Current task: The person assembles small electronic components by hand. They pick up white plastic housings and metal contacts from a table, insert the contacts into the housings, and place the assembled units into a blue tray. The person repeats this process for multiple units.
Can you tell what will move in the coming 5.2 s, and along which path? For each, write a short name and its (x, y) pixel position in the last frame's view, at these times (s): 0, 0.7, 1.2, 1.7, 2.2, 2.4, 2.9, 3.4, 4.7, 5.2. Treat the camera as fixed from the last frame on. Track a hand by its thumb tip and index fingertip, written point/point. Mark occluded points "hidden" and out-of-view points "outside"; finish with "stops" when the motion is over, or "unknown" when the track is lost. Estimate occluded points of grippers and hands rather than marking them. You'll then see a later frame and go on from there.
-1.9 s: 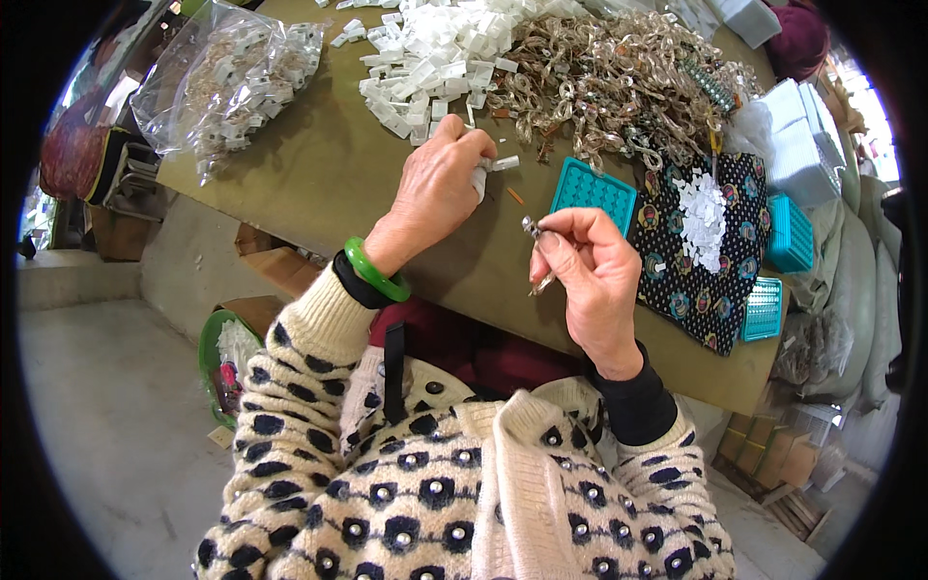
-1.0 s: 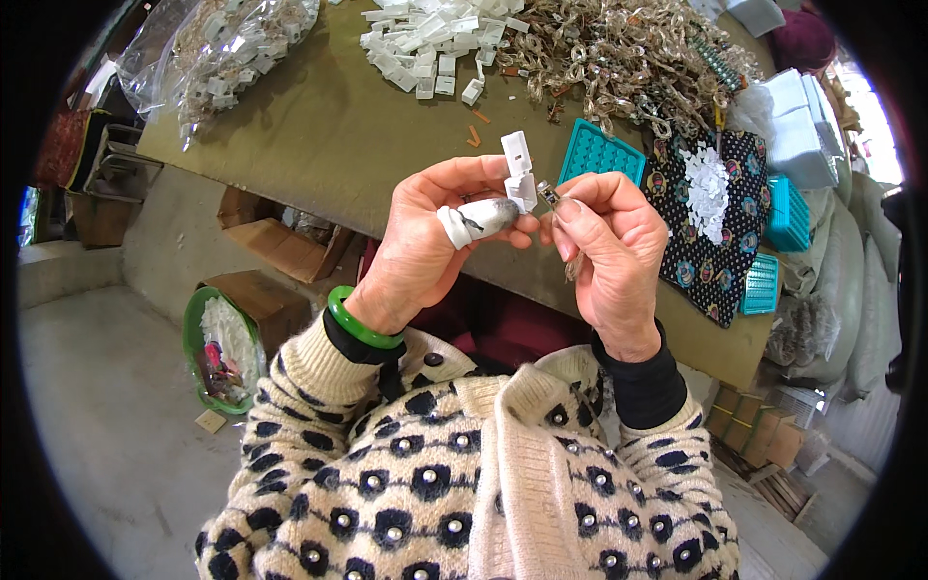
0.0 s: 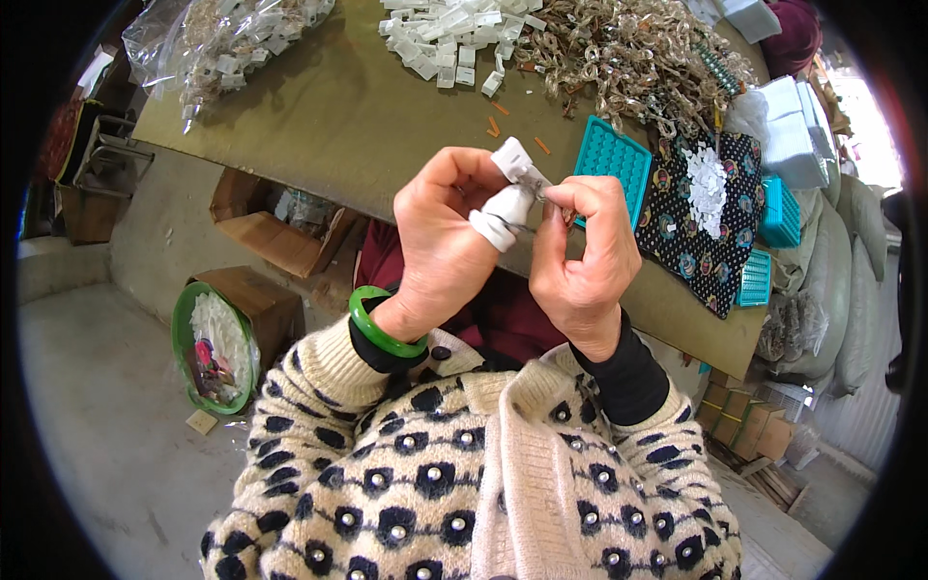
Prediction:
white hinged plastic housing: (519, 168) (519, 160) (552, 189) (514, 192) (518, 189) (522, 203) (543, 190) (580, 199) (568, 201) (577, 199)
coiled wire with metal contact: (548, 210) (543, 242) (545, 239) (547, 235) (539, 237) (532, 251) (540, 251) (550, 268) (555, 261) (560, 263)
left hand: (523, 189)/(507, 165) (519, 178)/(510, 135) (536, 215)/(543, 192) (510, 217)/(523, 193) (522, 215)/(534, 185) (521, 224)/(537, 199) (540, 213)/(551, 185) (568, 230)/(575, 201) (548, 211)/(561, 197) (554, 211)/(565, 193)
right hand: (553, 207)/(552, 193) (542, 207)/(543, 182) (549, 212)/(540, 193) (626, 224)/(632, 213) (630, 230)/(635, 227) (619, 224)/(622, 219) (610, 228)/(613, 219) (590, 230)/(598, 208) (610, 242)/(615, 224) (604, 220)/(611, 209)

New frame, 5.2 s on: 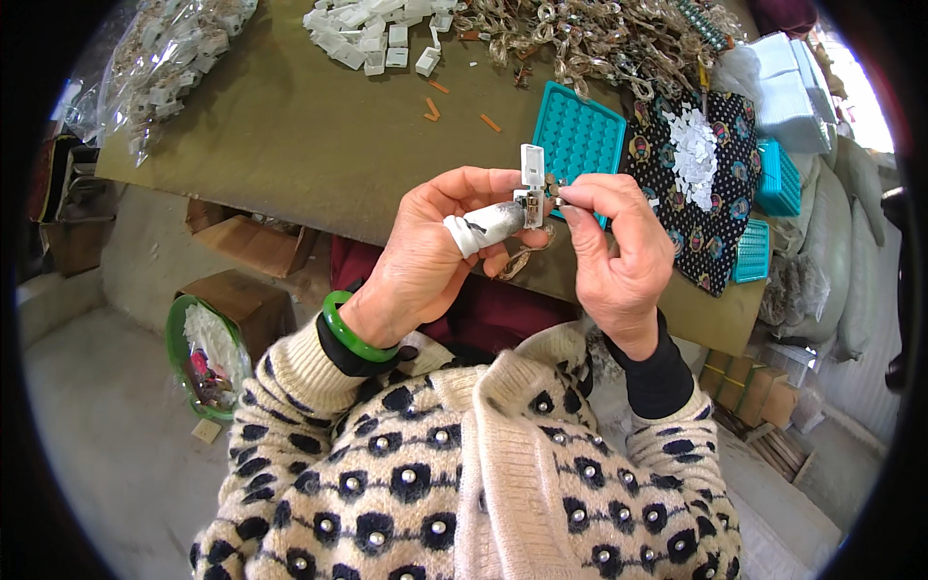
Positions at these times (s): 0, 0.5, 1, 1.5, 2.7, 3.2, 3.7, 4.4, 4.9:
white hinged plastic housing: (532, 184) (537, 185) (537, 202) (511, 202) (507, 223) (501, 199) (509, 227) (484, 228) (492, 224)
coiled wire with metal contact: (516, 260) (513, 271) (499, 283) (483, 275) (500, 284) (498, 271) (496, 259) (470, 267) (474, 247)
button cell battery: (558, 200) (536, 212) hidden hidden hidden hidden hidden hidden hidden
left hand: (503, 201)/(518, 178) (508, 209)/(519, 191) (511, 233)/(518, 211) (472, 216)/(488, 194) (485, 218)/(479, 198) (491, 213)/(497, 174) (484, 217)/(511, 192) (478, 219)/(493, 203) (476, 216)/(489, 202)
right hand: (566, 205)/(573, 192) (544, 210)/(553, 202) (544, 223)/(536, 169) (532, 189)/(534, 167) (526, 230)/(527, 199) (649, 201)/(654, 197) (560, 220)/(567, 217) (508, 229)/(510, 225) (517, 220)/(517, 214)

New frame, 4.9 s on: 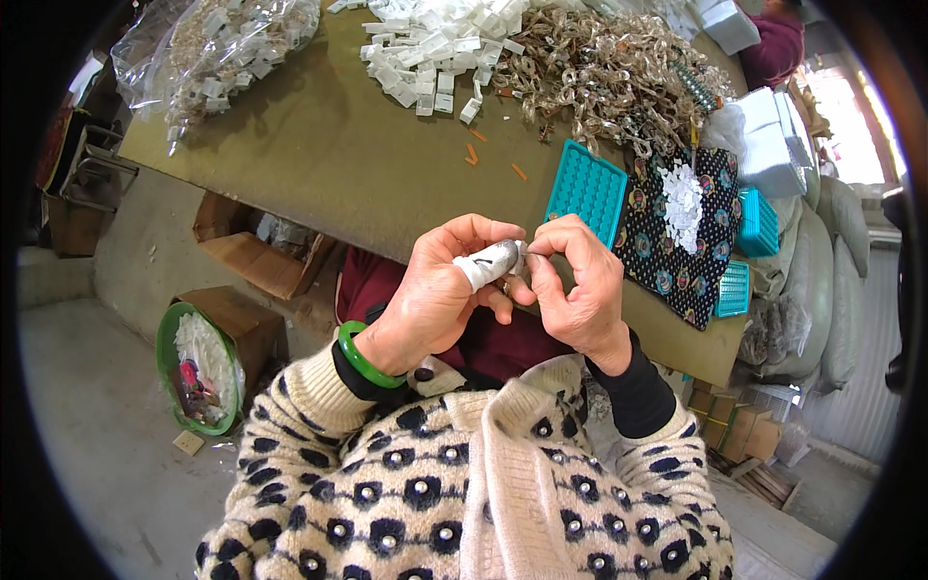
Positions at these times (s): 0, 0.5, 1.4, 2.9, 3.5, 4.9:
white hinged plastic housing: (519, 257) (511, 218) (509, 217) hidden hidden hidden
coiled wire with metal contact: (503, 275) (509, 257) (516, 246) hidden hidden hidden
coiled wire with metal contact: hidden hidden (593, 81) (515, 215) (529, 234) (542, 260)
left hand: (507, 248)/(517, 238) (491, 203)/(511, 193) (509, 207)/(518, 193) (476, 220)/(495, 212) (503, 238)/(510, 236) (447, 114)/(460, 101)
right hand: (538, 255)/(541, 249) (533, 128)/(548, 134) (626, 82)/(607, 77) (513, 229)/(521, 201) (524, 238)/(527, 231) (543, 229)/(542, 224)

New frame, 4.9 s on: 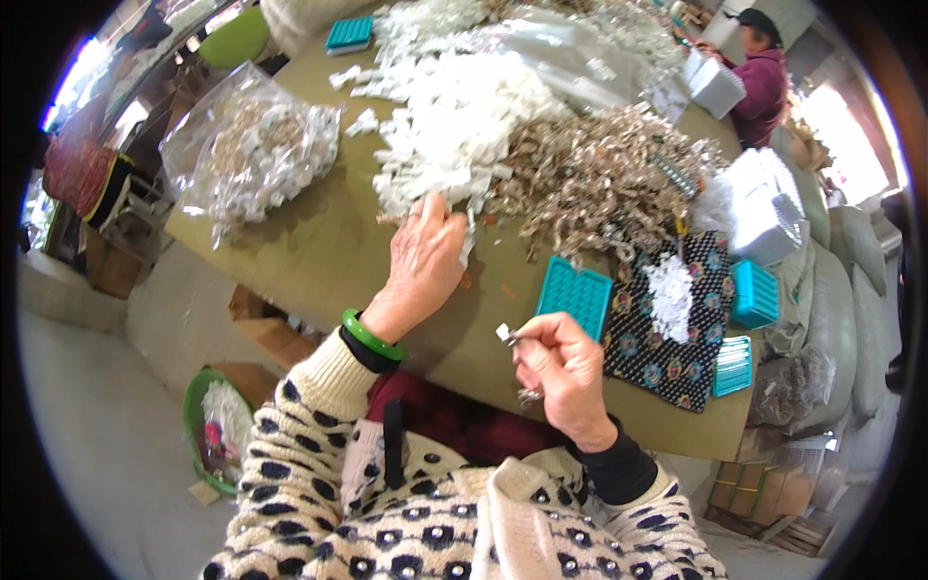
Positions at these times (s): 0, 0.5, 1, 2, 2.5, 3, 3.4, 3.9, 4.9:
coiled wire with metal contact: (522, 370) (526, 363) (524, 369) (512, 341) (507, 340) (497, 343) (489, 352) (488, 370) (484, 404)
white hinged plastic housing: hidden (495, 245) (494, 309) (501, 314) (493, 312) (475, 317) (469, 316) (505, 334) (493, 345)
white plastic housing: hidden hidden hidden (468, 340) (459, 341) (460, 350) (461, 357) (462, 366) hidden
left hand: (447, 240)/(457, 228) (479, 266)/(487, 247) (471, 327)/(486, 300) (499, 344)/(488, 325) (494, 335)/(480, 324) (467, 328)/(478, 314) (464, 328)/(475, 302) (497, 362)/(497, 340) (488, 362)/(487, 348)
right hand: (523, 343)/(521, 338) (525, 331)/(523, 325) (523, 333)/(528, 328) (522, 348)/(523, 339) (515, 350)/(523, 342) (500, 345)/(509, 345) (494, 345)/(499, 350) (508, 351)/(505, 345) (565, 326)/(571, 324)

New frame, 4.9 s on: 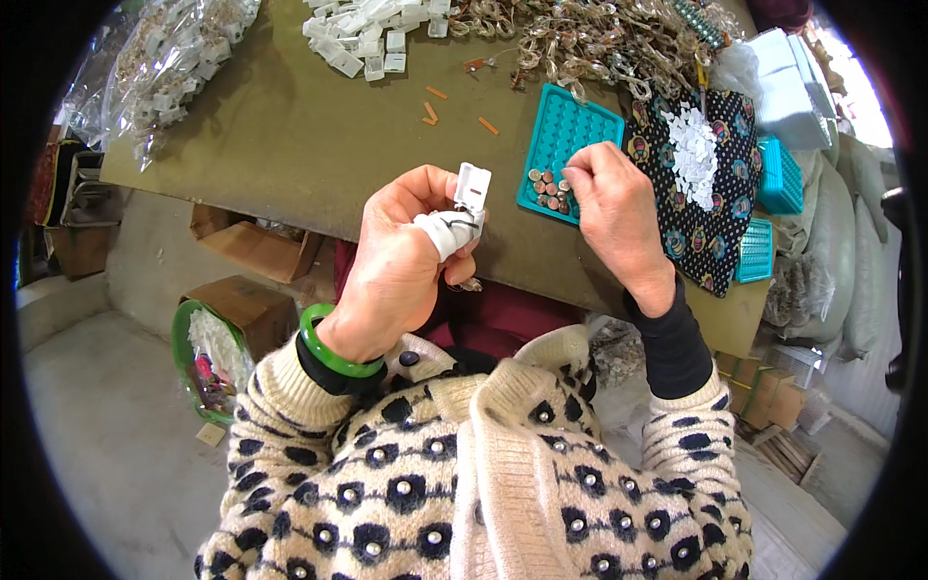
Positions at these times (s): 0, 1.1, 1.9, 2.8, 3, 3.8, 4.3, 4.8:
coiled wire with metal contact: (465, 281) (462, 268) (482, 274) (485, 297) (474, 305) (492, 246) (498, 258) (493, 277)
white hinged plastic housing: (471, 196) (465, 175) (507, 188) (520, 211) (505, 220) (503, 152) (515, 161) (525, 182)
button cell battery: hidden hidden hidden hidden hidden (555, 168) (525, 185) hidden
left hand: (467, 221)/(464, 201) (463, 195)/(461, 181) (494, 214)/(499, 181) (514, 247)/(515, 214) (500, 244)/(498, 223) (475, 174)/(498, 146) (488, 181)/(506, 160) (499, 220)/(512, 192)
right hand: (568, 175)/(576, 172) (597, 177)/(592, 171) (574, 208)/(578, 202) (533, 241)/(537, 232) (548, 218)/(547, 206) (558, 171)/(564, 160) (530, 182)/(538, 167) (538, 197)/(523, 145)

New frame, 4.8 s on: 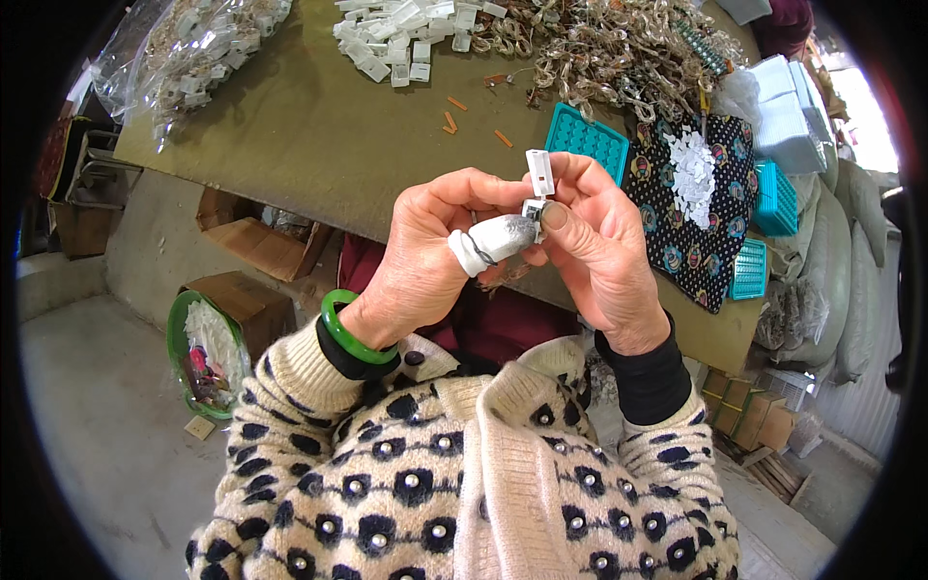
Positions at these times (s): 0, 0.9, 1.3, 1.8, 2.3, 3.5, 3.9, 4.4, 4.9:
coiled wire with metal contact: (505, 275) (480, 307) (495, 305) (493, 301) (519, 268) (482, 256) (483, 259) (484, 264) (485, 267)
white hinged plastic housing: (538, 190) (515, 222) (514, 230) (507, 215) (507, 223) (503, 210) (500, 216) (495, 205) (492, 198)
left hand: (513, 223)/(526, 199) (480, 232)/(499, 208) (481, 218)/(503, 209) (472, 214)/(487, 200) (478, 217)/(497, 195) (472, 194)/(499, 180) (472, 202)/(498, 191) (470, 185)/(494, 178) (473, 176)/(494, 171)
right hand: (550, 203)/(538, 157) (530, 197)/(532, 187) (498, 232)/(506, 201) (520, 255)/(528, 215) (662, 137)/(662, 138) (530, 202)/(528, 188) (519, 216)/(514, 203) (525, 187)/(527, 185) (514, 81)/(508, 76)

